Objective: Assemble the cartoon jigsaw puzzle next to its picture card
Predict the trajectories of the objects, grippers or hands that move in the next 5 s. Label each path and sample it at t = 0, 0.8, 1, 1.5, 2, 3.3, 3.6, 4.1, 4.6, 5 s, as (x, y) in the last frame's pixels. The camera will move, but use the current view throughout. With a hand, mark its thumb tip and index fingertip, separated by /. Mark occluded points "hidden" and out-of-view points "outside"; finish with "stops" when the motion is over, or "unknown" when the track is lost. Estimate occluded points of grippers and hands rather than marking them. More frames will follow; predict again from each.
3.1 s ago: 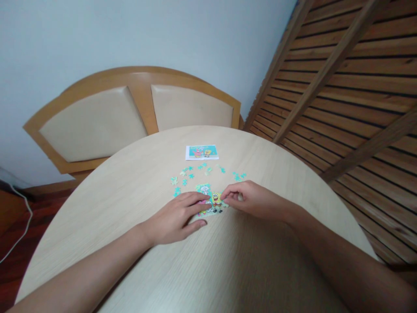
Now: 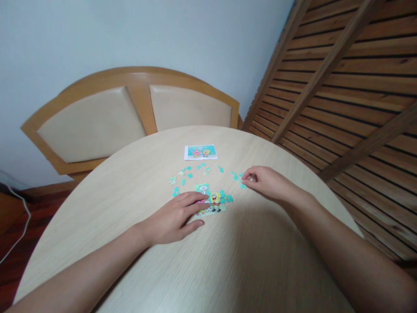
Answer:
pale green corner puzzle piece: (180, 174) hidden hidden hidden (180, 182) (173, 182) (174, 185) (180, 191) (191, 209) (189, 211)
left hand: (203, 223)/(214, 207) (182, 186)/(182, 174) (182, 186)/(184, 175) (173, 187)/(183, 174) (179, 184)/(182, 183) (174, 183)/(175, 182) (173, 184)/(173, 184) (180, 189)/(184, 192) (191, 211)/(189, 216) (187, 208)/(186, 213)
right hand: (243, 181)/(244, 183) (231, 180)/(224, 176) (227, 185)/(216, 179) (220, 190)/(210, 180) (219, 196)/(210, 186) (220, 196)/(211, 188) (220, 197)/(211, 189) (218, 204)/(211, 188) (219, 204)/(208, 191) (219, 205)/(209, 192)

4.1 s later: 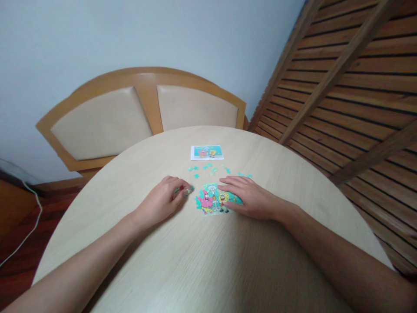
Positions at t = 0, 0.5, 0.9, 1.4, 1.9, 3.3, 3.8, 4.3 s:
pale green corner puzzle piece: (187, 191) (197, 209) (195, 211) (196, 210) (194, 210) stops
left hand: (187, 189)/(191, 192) (198, 211)/(195, 216) (193, 208)/(192, 213) (194, 208)/(193, 212) (193, 208)/(191, 211) (168, 187)/(167, 185) (170, 188)/(170, 187) (172, 188)/(174, 187)

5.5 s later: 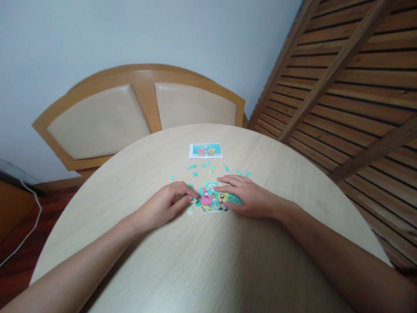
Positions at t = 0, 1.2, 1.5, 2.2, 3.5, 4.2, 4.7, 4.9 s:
partly assembled cartoon puzzle: (215, 198) (215, 198) (215, 198) (215, 198) (215, 198) (215, 198) (207, 198) (206, 195)
pale green puzzle piece: (194, 202) (200, 208) (201, 208) (199, 209) hidden hidden hidden hidden
left hand: (194, 197)/(200, 200) (202, 208)/(204, 209) (201, 208)/(203, 208) (192, 212)/(190, 204) (193, 207)/(194, 204) (193, 206)/(196, 209) (200, 215)/(204, 208) (200, 212)/(204, 205)
right hand: (224, 203)/(214, 190) (224, 204)/(214, 190) (224, 204)/(214, 190) (224, 204)/(214, 190) (224, 204)/(215, 190) (218, 193)/(211, 176) (236, 188)/(231, 189) (237, 191)/(233, 194)

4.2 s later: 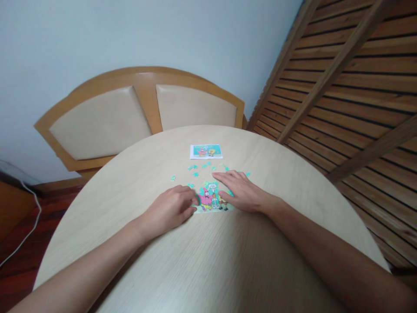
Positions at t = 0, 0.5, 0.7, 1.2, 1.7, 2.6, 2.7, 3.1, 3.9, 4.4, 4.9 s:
partly assembled cartoon puzzle: (214, 199) (207, 198) (207, 195) (207, 193) (207, 192) (207, 192) (207, 192) (207, 193) (212, 197) stops
light green edge puzzle piece: hidden (234, 186) (235, 191) (237, 192) (234, 197) (230, 197) (230, 197) (229, 199) hidden hidden hidden
turquoise edge puzzle piece: (227, 168) (227, 168) (227, 168) (227, 168) (227, 168) (227, 168) (227, 168) (227, 168) (226, 172) (234, 181) (237, 187)
left hand: (194, 206)/(197, 208) (201, 214)/(205, 207) (200, 211)/(204, 205) (199, 211)/(207, 202) (199, 210)/(207, 202) (199, 211)/(207, 203) (199, 210)/(206, 202) (199, 211)/(207, 203) (202, 212)/(210, 205) stops
right hand: (218, 193)/(211, 176) (235, 188)/(231, 189) (236, 191)/(233, 194) (240, 193)/(236, 192) (238, 201)/(235, 197) (233, 199)/(232, 198) (233, 199)/(232, 199) (232, 201)/(233, 204) (228, 182)/(222, 173) (240, 183)/(230, 180) (241, 185)/(235, 189)

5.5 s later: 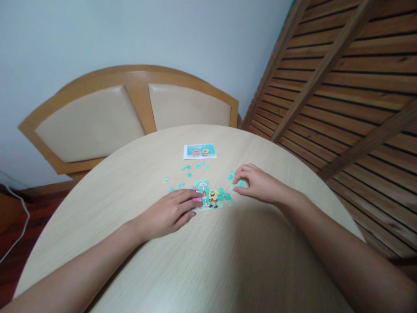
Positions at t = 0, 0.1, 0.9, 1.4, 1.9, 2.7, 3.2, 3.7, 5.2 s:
partly assembled cartoon puzzle: (206, 197) (206, 197) (206, 197) (206, 197) (206, 197) (207, 199) (210, 207) stops
turquoise edge puzzle piece: (234, 186) (234, 187) (227, 199) (227, 201) (226, 202) hidden hidden hidden hidden
left hand: (195, 213)/(204, 205) (195, 213)/(205, 206) (195, 213)/(205, 206) (195, 213)/(205, 205) (194, 213)/(204, 205) (194, 214)/(206, 208) (196, 216)/(203, 210) (169, 182)/(169, 178) (179, 199)/(186, 198)
right hand: (234, 188)/(234, 185) (234, 189)/(234, 187) (228, 206)/(227, 202) (227, 207)/(227, 202) (228, 205)/(226, 205) (246, 180)/(244, 179) (247, 181)/(243, 181) (247, 178)/(238, 175) (244, 178)/(237, 177)

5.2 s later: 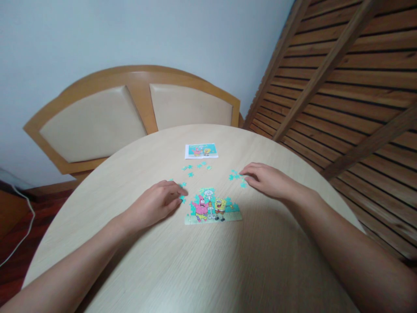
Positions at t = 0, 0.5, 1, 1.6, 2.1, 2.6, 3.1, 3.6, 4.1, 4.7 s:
small turquoise puzzle piece: (191, 175) (191, 175) (191, 175) (191, 175) (191, 175) (191, 175) (191, 177) (193, 188) (193, 193) (198, 201)
left hand: (181, 199)/(188, 198) (182, 200)/(187, 199) (183, 201)/(182, 203) (181, 192)/(179, 198) (181, 188)/(181, 185) (180, 188)/(180, 188) (190, 192)/(194, 180) (190, 194)/(194, 190) (189, 192)/(191, 195) (197, 202)/(199, 205)
right hand: (246, 178)/(238, 177) (245, 177)/(238, 177) (237, 181)/(232, 183) (227, 191)/(223, 194) (231, 188)/(227, 190) (230, 188)/(226, 191) (229, 189)/(224, 191) (223, 195)/(219, 197) (218, 220)/(206, 207) (220, 218)/(211, 206)

